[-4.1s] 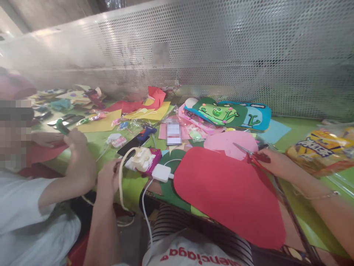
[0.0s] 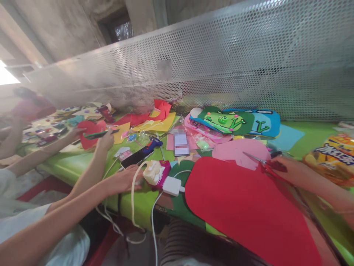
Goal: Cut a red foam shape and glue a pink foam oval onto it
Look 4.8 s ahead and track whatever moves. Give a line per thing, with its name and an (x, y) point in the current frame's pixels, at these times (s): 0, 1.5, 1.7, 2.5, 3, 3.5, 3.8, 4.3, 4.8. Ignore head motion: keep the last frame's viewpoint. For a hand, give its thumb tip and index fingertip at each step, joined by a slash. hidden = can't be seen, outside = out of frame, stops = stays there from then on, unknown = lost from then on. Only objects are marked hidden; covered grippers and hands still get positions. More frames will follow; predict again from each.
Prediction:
left hand: (144, 184)/(147, 177) (151, 167)/(150, 168) (147, 173)/(150, 172) (143, 178)/(149, 176) (145, 176)/(150, 178) (149, 177)/(156, 171) (147, 178)/(155, 170) (148, 181)/(155, 177) (147, 179)/(149, 180)

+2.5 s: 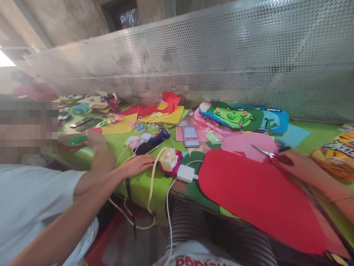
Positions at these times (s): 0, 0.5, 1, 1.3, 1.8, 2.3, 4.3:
left hand: (155, 166)/(160, 165) (158, 164)/(161, 167) (162, 165)/(168, 161) (159, 166)/(167, 160) (161, 169)/(167, 166) (161, 167)/(161, 169) (158, 160)/(159, 156)

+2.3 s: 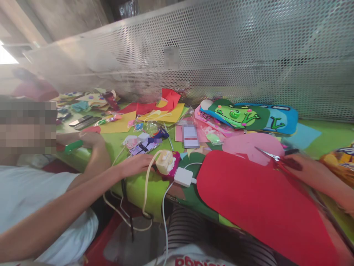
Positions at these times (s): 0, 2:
left hand: (157, 169)/(159, 171) (155, 162)/(156, 157)

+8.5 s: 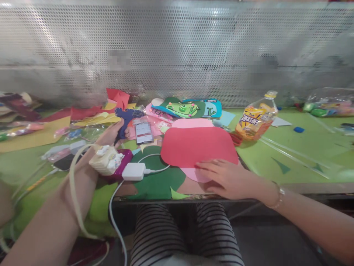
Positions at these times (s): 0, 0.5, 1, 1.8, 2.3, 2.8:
pink foam oval: (196, 173) (201, 166) (201, 141) (197, 153) stops
blue hot glue gun: (127, 118) hidden hidden (127, 118) (16, 96) (116, 116)
right hand: (209, 186)/(198, 171) (215, 165)/(211, 166) (221, 140)/(217, 131) (214, 148)/(206, 143) (213, 145)/(205, 142) (204, 153)/(200, 135)

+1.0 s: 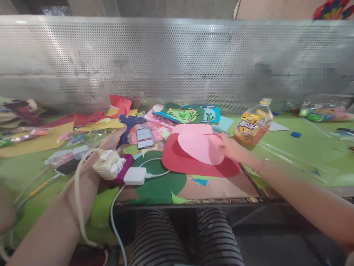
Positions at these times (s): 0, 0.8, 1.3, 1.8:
pink foam oval: (201, 146) (197, 157) stops
blue hot glue gun: hidden (130, 123) (33, 104) (124, 122)
right hand: (221, 145)/(216, 136) (214, 153)/(206, 148) (213, 150)/(205, 147) (204, 157)/(200, 139)

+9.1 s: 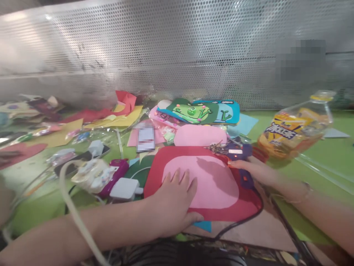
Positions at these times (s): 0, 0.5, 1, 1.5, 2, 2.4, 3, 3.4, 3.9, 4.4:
pink foam oval: (200, 182) (203, 184) (198, 179) (195, 178) stops
blue hot glue gun: (237, 156) (239, 159) (237, 160) (234, 159) (235, 158) (238, 156) (236, 153) (241, 150) (245, 150) (231, 162)
left hand: (203, 216)/(197, 180) (190, 204)/(196, 183) (190, 197)/(192, 175) (196, 214)/(196, 176) (202, 206)/(198, 174) (201, 211)/(200, 181) (203, 213)/(201, 181) (203, 216)/(202, 182) (203, 213)/(201, 182) (203, 212)/(201, 182)
right hand: (227, 164)/(225, 157) (228, 168)/(227, 160) (227, 167)/(226, 162) (224, 166)/(218, 160) (226, 165)/(221, 161) (227, 161)/(224, 163) (227, 159)/(224, 161) (231, 155)/(229, 156) (232, 156)/(230, 154) (241, 153)/(244, 160)

